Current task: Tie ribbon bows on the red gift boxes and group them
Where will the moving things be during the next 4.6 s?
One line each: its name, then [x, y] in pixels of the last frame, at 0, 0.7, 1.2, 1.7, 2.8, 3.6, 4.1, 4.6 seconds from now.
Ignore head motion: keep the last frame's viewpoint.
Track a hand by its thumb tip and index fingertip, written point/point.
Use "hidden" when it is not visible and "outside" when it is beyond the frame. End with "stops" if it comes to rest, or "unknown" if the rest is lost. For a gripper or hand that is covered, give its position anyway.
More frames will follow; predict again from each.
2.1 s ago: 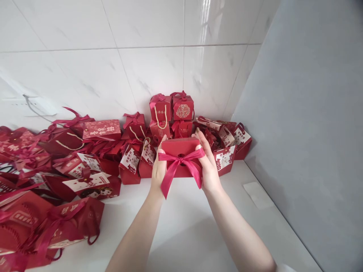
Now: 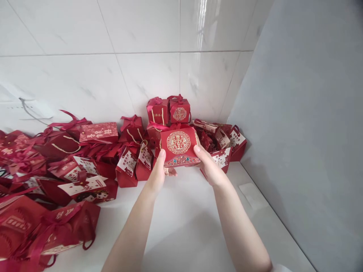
red gift box with gold emblem and gold cord: [178, 147] [187, 172] [180, 171] [184, 170] [184, 175] [177, 174] [178, 181] [179, 168]
left hand: [164, 146]/[177, 149] [183, 178]/[174, 165] [170, 177]/[178, 172] [171, 182]/[176, 169] [169, 180]/[172, 165] [163, 173]/[177, 170] [162, 174]/[175, 174] [165, 173]/[176, 173]
right hand: [194, 143]/[187, 132] [197, 168]/[190, 163] unknown

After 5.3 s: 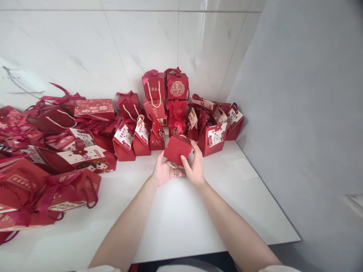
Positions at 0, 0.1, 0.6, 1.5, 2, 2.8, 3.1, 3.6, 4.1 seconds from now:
red gift box with gold emblem and gold cord: [178, 150] [179, 150] [177, 148] [179, 151] [178, 153] [178, 153] [178, 154] [179, 162] [179, 162]
left hand: [166, 151]/[175, 164] [167, 152]/[178, 163] [165, 153]/[166, 146] [176, 158]/[176, 149] [179, 163]/[176, 149] [173, 160]/[167, 144] [164, 149]/[168, 147] [164, 153]/[164, 145] [168, 165]/[175, 165]
right hand: [184, 156]/[192, 141] [184, 156]/[193, 141] [188, 155]/[190, 145] [192, 150]/[189, 141] [191, 150]/[190, 143] unknown

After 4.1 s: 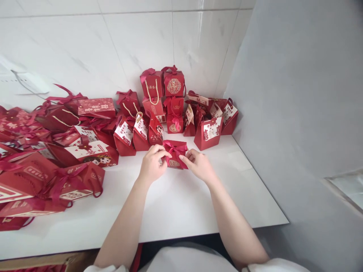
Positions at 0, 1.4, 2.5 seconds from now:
left hand: [165, 158]/[172, 157] [177, 160]/[179, 150] [177, 163]/[177, 147]
right hand: [181, 157]/[188, 161] [189, 153]/[187, 153] [192, 146]/[190, 144]

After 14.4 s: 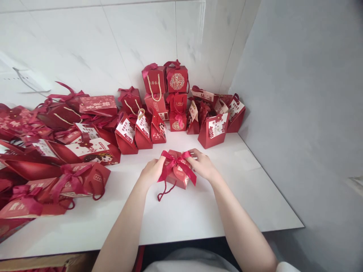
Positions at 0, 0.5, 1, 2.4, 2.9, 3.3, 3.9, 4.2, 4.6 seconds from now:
red gift box with bow and dark red cord: [178, 169] [181, 160] [179, 159] [174, 156] [169, 153] [165, 152] [168, 147] [154, 139] [153, 141]
right hand: [185, 155]/[185, 155] [194, 148]/[194, 141] [193, 145]/[190, 141] [183, 143]/[186, 136] [161, 140]/[166, 129] [173, 138]/[169, 129] [178, 132]/[176, 125] [166, 144]/[172, 149] [170, 144]/[175, 153]

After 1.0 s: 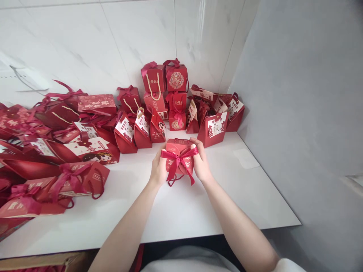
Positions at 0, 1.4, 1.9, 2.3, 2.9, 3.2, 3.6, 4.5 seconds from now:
red gift box with bow and dark red cord: [179, 158] [174, 155] [168, 152] [164, 151] [167, 146] [153, 138] [152, 140] [177, 156]
left hand: [165, 148]/[173, 149] [176, 155]/[168, 142] [170, 152]/[163, 140] [163, 152]/[161, 143] [164, 150]/[160, 138] [157, 145]/[136, 135] [152, 143]/[144, 137] [161, 147]/[164, 142]
right hand: [192, 145]/[190, 140] [182, 142]/[186, 135] [160, 140]/[166, 128] [172, 137]/[169, 128] [178, 131]/[176, 125] [165, 143]/[172, 148] [169, 143]/[174, 152] [191, 146]/[191, 138]

